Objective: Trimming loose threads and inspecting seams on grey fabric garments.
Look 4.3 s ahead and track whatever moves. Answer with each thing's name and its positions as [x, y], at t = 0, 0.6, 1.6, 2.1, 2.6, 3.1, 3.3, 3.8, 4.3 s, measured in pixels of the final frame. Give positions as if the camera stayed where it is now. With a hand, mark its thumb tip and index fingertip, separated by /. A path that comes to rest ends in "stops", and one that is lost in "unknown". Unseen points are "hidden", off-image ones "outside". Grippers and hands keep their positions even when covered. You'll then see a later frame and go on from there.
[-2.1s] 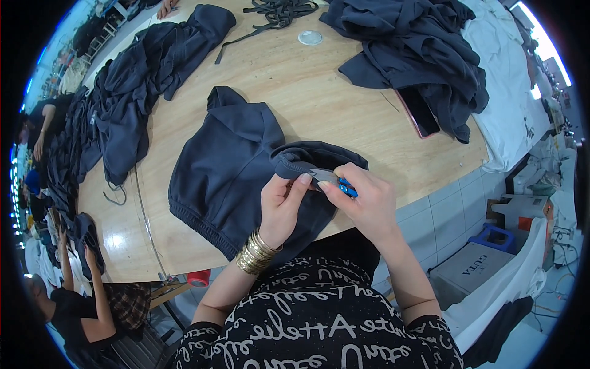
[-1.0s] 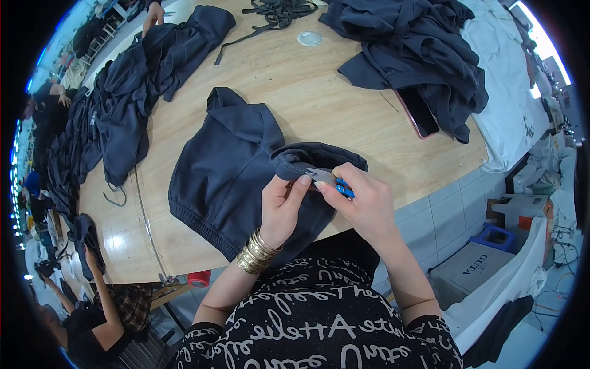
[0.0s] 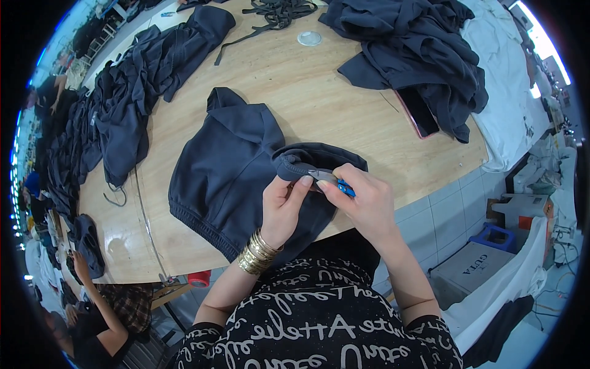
dark grey shorts: [253, 162] [252, 159] [279, 163] [265, 172] [256, 164] [256, 170] stops
blue-handled thread snips: [344, 179] [355, 174] [353, 168] [315, 176] [351, 190] [348, 187] stops
left hand: [307, 179]/[313, 171] [307, 176]/[315, 169] [269, 148]/[283, 147] [259, 174]/[265, 165] [303, 178]/[300, 161] [307, 180]/[303, 161] stops

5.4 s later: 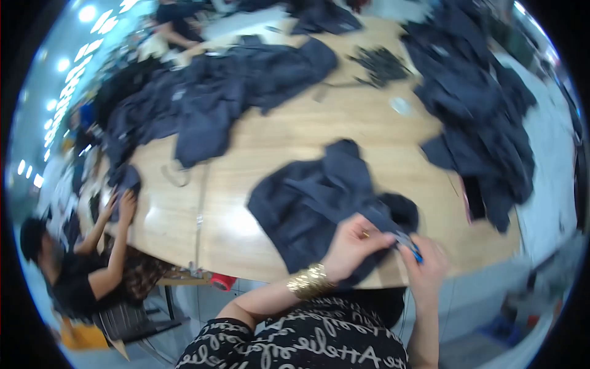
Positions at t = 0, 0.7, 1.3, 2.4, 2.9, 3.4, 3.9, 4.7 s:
dark grey shorts: [324, 205] [325, 206] [343, 210] stops
left hand: [387, 237]/[378, 232] [383, 233]/[382, 221] [384, 233]/[382, 218] [379, 232]/[379, 214] [381, 230]/[380, 213] [382, 234]/[381, 216] stops

